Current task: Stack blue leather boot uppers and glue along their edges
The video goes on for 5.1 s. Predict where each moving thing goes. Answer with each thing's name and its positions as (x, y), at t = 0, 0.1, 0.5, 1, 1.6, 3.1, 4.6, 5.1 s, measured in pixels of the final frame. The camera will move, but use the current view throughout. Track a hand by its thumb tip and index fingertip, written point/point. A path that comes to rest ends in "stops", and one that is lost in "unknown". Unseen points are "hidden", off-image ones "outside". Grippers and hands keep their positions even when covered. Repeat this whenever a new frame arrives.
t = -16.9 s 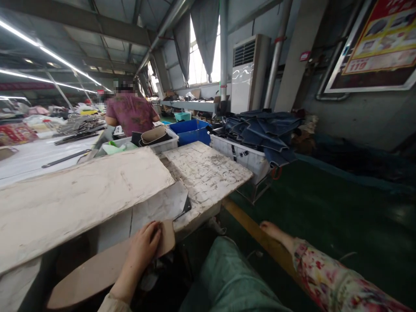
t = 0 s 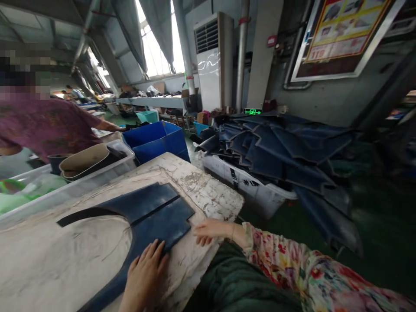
blue leather boot upper: (299, 143) (299, 143) (299, 143) (318, 113) (220, 195) (202, 279) (100, 170) (150, 210)
right hand: (193, 231)/(195, 237) (212, 210)/(211, 211) (312, 163)/(305, 151) (357, 99)/(351, 90) (211, 153)/(222, 157) (252, 222)/(257, 229) (182, 145)/(180, 152) (176, 207)/(175, 200)

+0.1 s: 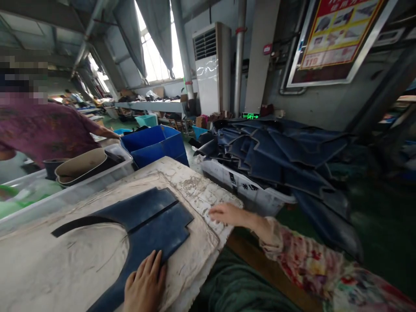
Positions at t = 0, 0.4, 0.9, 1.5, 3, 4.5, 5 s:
blue leather boot upper: (296, 146) (296, 146) (313, 117) (218, 199) (201, 286) (96, 175) (147, 214)
right hand: (210, 214)/(210, 215) (308, 165)/(301, 154) (349, 104)/(344, 95) (209, 157)/(221, 160) (250, 225)/(256, 232) (181, 149)/(178, 155) (174, 211)/(173, 203)

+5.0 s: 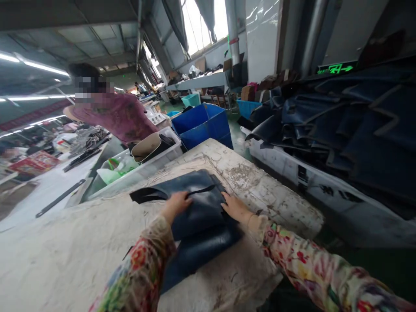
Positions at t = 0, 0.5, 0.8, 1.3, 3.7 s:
blue leather boot upper: (197, 201) (195, 201) (191, 205) (195, 207) (186, 231)
left hand: (188, 193)/(185, 185) (181, 223)/(175, 208) (170, 221)/(171, 204) (173, 227)/(175, 218) (265, 276)/(255, 240)
right hand: (222, 202)/(221, 192) (222, 201)/(219, 194) (221, 203)/(218, 195) (222, 202)/(219, 195) (328, 285)/(314, 272)

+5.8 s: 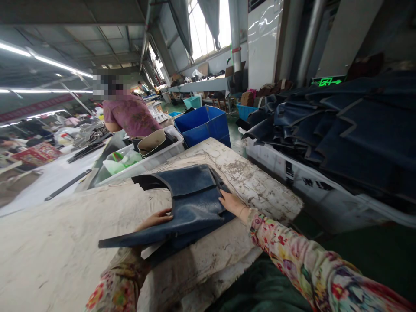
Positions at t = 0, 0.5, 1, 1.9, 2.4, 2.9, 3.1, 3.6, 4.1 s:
blue leather boot upper: (192, 201) (190, 205) (200, 195) (189, 203) (189, 203) (189, 203) (189, 203) hidden hidden
blue leather boot upper: (380, 139) (380, 139) (380, 139) outside (275, 127) (142, 113) (151, 142) (183, 176) (184, 186)
left hand: (173, 218)/(176, 211) (162, 228)/(168, 214) (190, 199)/(190, 190) (196, 212)/(197, 203) (208, 215)/(203, 200) (130, 184)/(131, 175) (100, 159)/(93, 154) (162, 147)/(165, 145) (205, 190)/(200, 183)
right hand: (220, 198)/(220, 192) (219, 200)/(218, 192) (219, 200)/(218, 193) (412, 151)/(403, 134) unknown

